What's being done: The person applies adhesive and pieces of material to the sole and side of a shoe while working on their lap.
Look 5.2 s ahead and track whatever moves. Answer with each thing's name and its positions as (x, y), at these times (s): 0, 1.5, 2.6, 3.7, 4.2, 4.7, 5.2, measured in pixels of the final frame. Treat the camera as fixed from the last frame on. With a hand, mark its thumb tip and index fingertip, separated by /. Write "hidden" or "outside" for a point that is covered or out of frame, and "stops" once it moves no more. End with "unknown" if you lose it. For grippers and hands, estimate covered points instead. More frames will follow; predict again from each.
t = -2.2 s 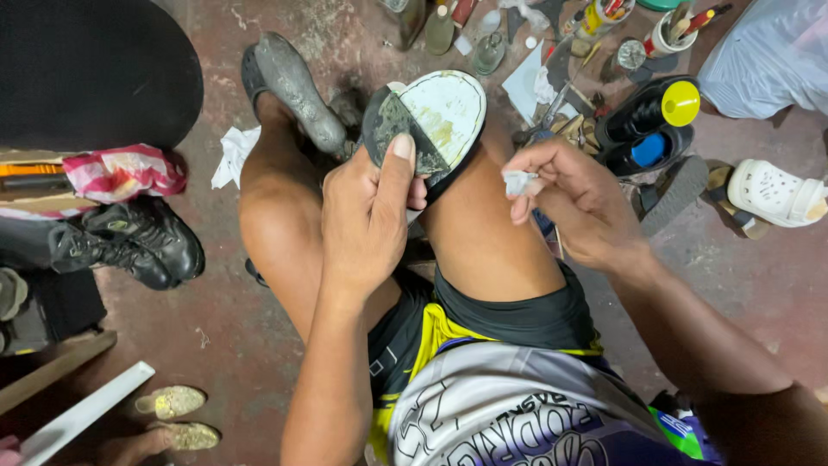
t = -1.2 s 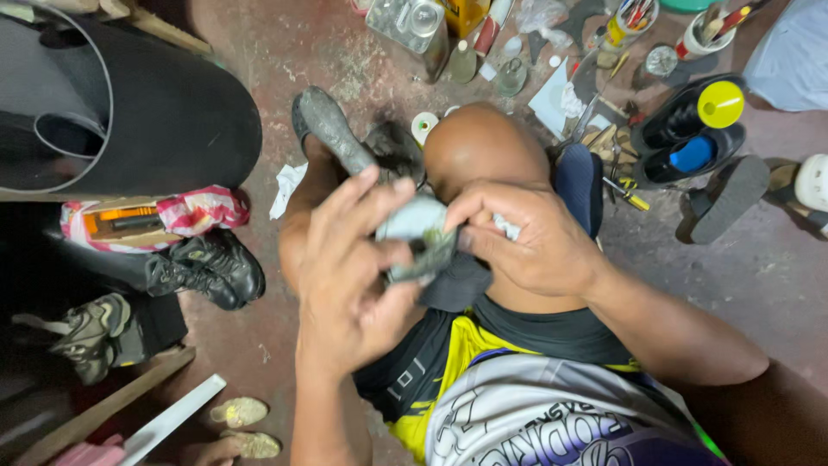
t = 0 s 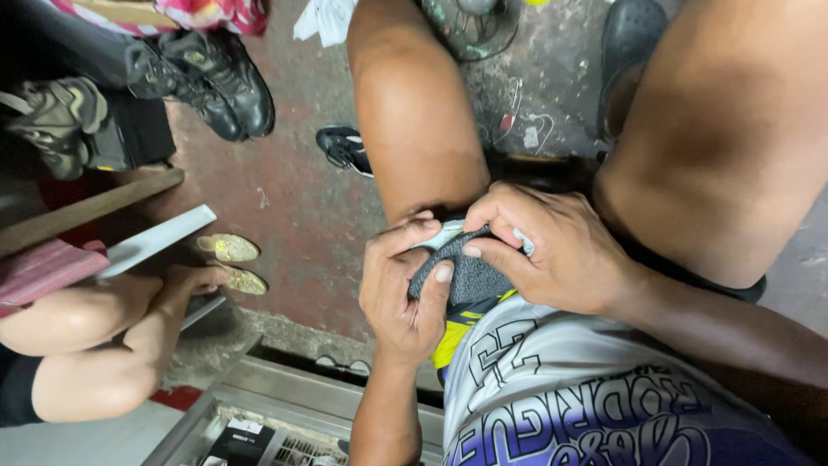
black and white sneaker with peeling sole: (463, 265) (467, 265) (471, 247) (470, 268) (473, 266) (487, 257) (537, 190)
small white cloth wad: (523, 241) (528, 249) (562, 192) hidden hidden hidden (605, 243)
left hand: (448, 258)/(433, 257) (455, 256)/(432, 257) (418, 231)/(405, 238) (484, 250)/(441, 219) (483, 239)/(449, 209) (528, 224)/(472, 200) (557, 174)/(525, 143)
right hand: (473, 253)/(480, 227) (476, 252)/(485, 231) (522, 191)/(508, 189) (499, 300)/(501, 300) (499, 306)/(486, 296) (502, 297)/(507, 303) (571, 188)/(553, 203)

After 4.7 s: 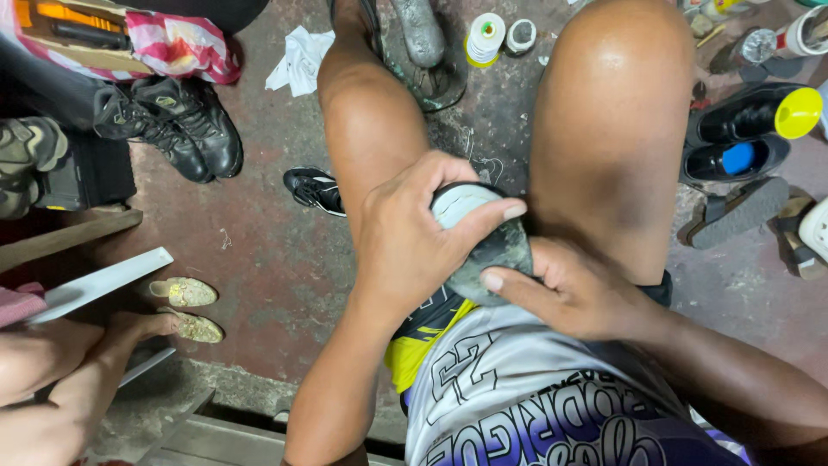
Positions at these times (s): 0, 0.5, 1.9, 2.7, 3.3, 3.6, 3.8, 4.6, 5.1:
black and white sneaker with peeling sole: (479, 239) (519, 184) (533, 191) (548, 180) (560, 173) (560, 169) (534, 174) (497, 168) (469, 160)
small white cloth wad: hidden (575, 228) hidden (671, 227) (635, 176) (624, 183) (621, 183) (638, 176) (578, 176)
left hand: (516, 202)/(469, 184) (537, 165)/(508, 145) (525, 220)/(526, 257) (603, 193)/(567, 219) (640, 205)/(590, 214) (625, 209)/(586, 220) (632, 218)/(597, 224) (612, 214)/(605, 207) (584, 207)/(549, 216)
right hand: (490, 279)/(494, 288) (546, 183)/(531, 198) (536, 240)/(534, 247) (686, 239)/(681, 220) (650, 202)/(649, 172) (635, 203)/(641, 171) (631, 187)/(640, 175) (624, 175)/(646, 171) (583, 176)/(596, 162)

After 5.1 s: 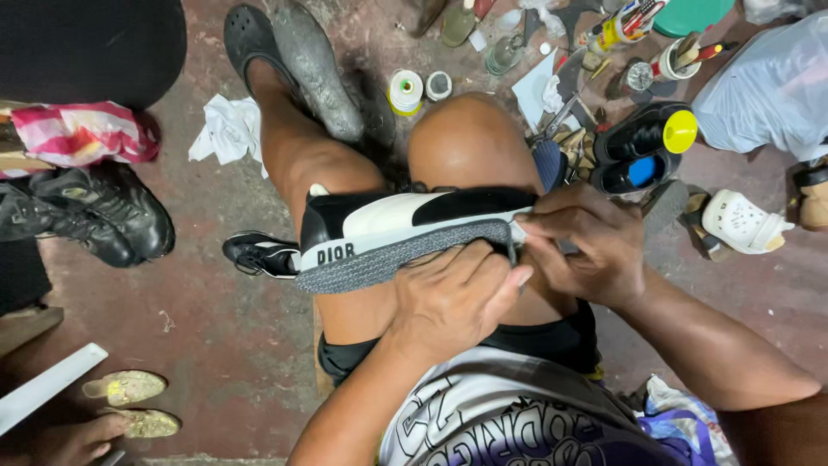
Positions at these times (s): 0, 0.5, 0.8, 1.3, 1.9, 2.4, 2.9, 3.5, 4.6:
black and white sneaker with peeling sole: (411, 236) (452, 238) (488, 234) (491, 231) (528, 250) (363, 323) (412, 280) (413, 208) (420, 109)
small white cloth wad: (517, 230) (516, 202) (549, 229) (531, 224) (631, 215) (560, 244) (573, 220) (568, 178) (750, 160)
left hand: (528, 268)/(497, 280) (535, 259)/(503, 276) (535, 252)/(502, 271) (539, 258)/(506, 275) (459, 256)/(441, 294) (345, 349)/(335, 365) (392, 298)/(382, 318) (404, 219)/(401, 228) (411, 104)/(414, 119)
right hand: (522, 228)/(531, 217) (523, 209)/(532, 204) (552, 226)/(559, 217) (538, 213)/(549, 207) (640, 226)/(657, 221) (574, 252)/(558, 231) (569, 235)/(559, 208) (564, 197)/(560, 164) (770, 172)/(742, 157)

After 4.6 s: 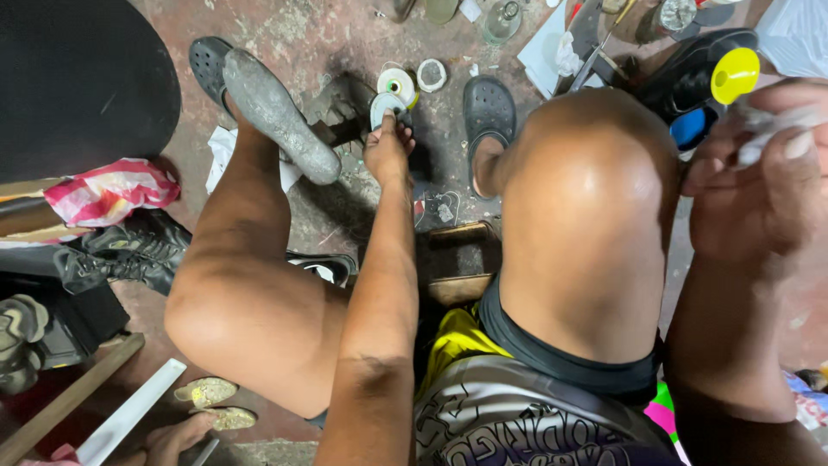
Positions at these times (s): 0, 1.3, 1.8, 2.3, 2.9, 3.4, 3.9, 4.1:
small white cloth wad: (766, 132) (526, 100) (516, 114) (520, 113) (518, 103) (518, 107) (523, 112) (526, 106)
left hand: (385, 112)/(393, 126) (520, 100)/(519, 98) (513, 115)/(509, 106) (512, 110)/(513, 94) (514, 101)/(515, 93) (517, 100)/(517, 88) (503, 73)/(488, 53) (506, 36)/outside
right hand: (793, 148)/(758, 128) (532, 93)/(529, 94) (523, 113)/(514, 115) (527, 116)/(522, 117) (522, 110)/(513, 107) (523, 114)/(516, 116) (527, 110)/(523, 110) (532, 105)/(532, 107)

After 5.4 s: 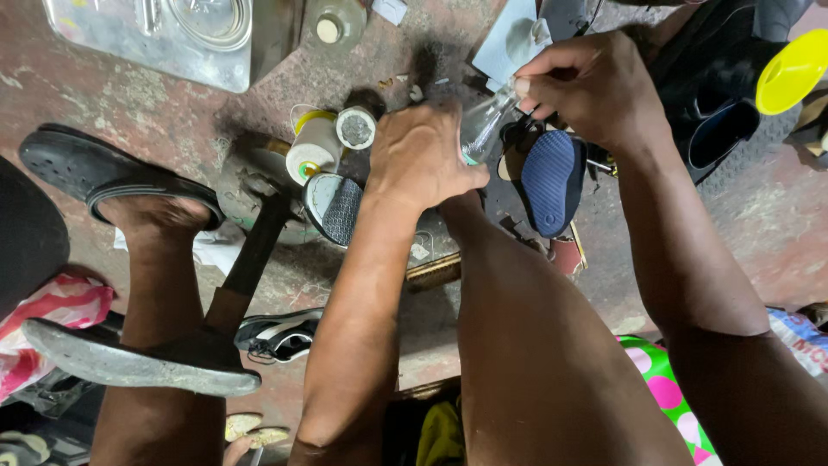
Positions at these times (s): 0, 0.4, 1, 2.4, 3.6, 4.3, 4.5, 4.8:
black and white sneaker with peeling sole: (334, 208) (334, 208) (334, 208) (347, 370) outside outside outside outside
small white cloth wad: (520, 87) (514, 84) (530, 128) (667, 255) outside outside outside outside
small clear glass bottle: (481, 124) (476, 122) (465, 46) (416, 40) stops
left hand: (481, 173)/(450, 125) (480, 163)/(447, 119) (474, 77)/(443, 6) (366, 428)/(385, 388) outside outside outside outside
right hand: (527, 79)/(524, 75) (522, 76)/(516, 71) (537, 127)/(533, 123) (662, 250)/(663, 249) outside outside outside outside

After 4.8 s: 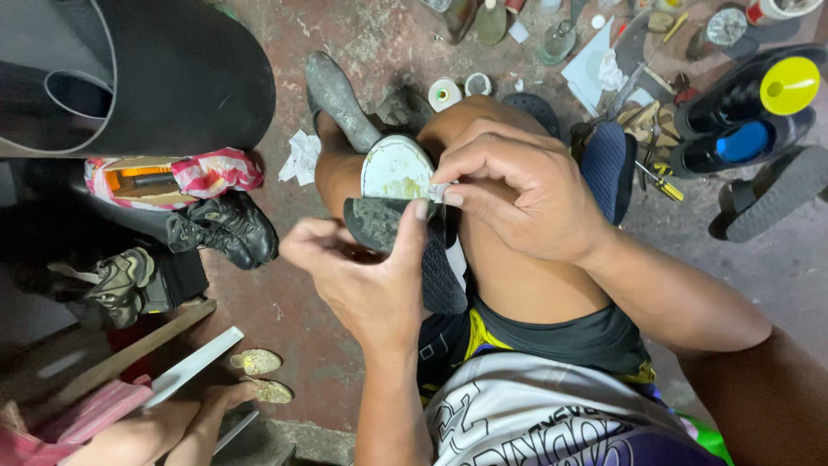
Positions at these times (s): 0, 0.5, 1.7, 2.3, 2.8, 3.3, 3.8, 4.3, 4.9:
black and white sneaker with peeling sole: (404, 214) (408, 220) (413, 216) (419, 214) (427, 218) (422, 212) (412, 212) (416, 208) (428, 208)
small white cloth wad: (440, 193) (456, 220) (445, 231) (459, 233) (493, 242) (464, 229) (439, 221) (422, 213) (467, 230)
left hand: (416, 207)/(346, 221) (423, 238)/(430, 240) (456, 248)/(448, 255) (455, 248)/(451, 255) (453, 246)/(453, 253) (451, 245)/(452, 253) (453, 244)/(448, 254) (460, 244)/(455, 253) (455, 245)/(457, 252)
right hand: (451, 190)/(443, 178) (468, 219)/(461, 204) (476, 227)/(447, 209) (484, 225)/(458, 210) (515, 227)/(494, 218) (506, 235)/(471, 218) (481, 225)/(443, 210) (472, 219)/(433, 205) (502, 229)/(473, 213)

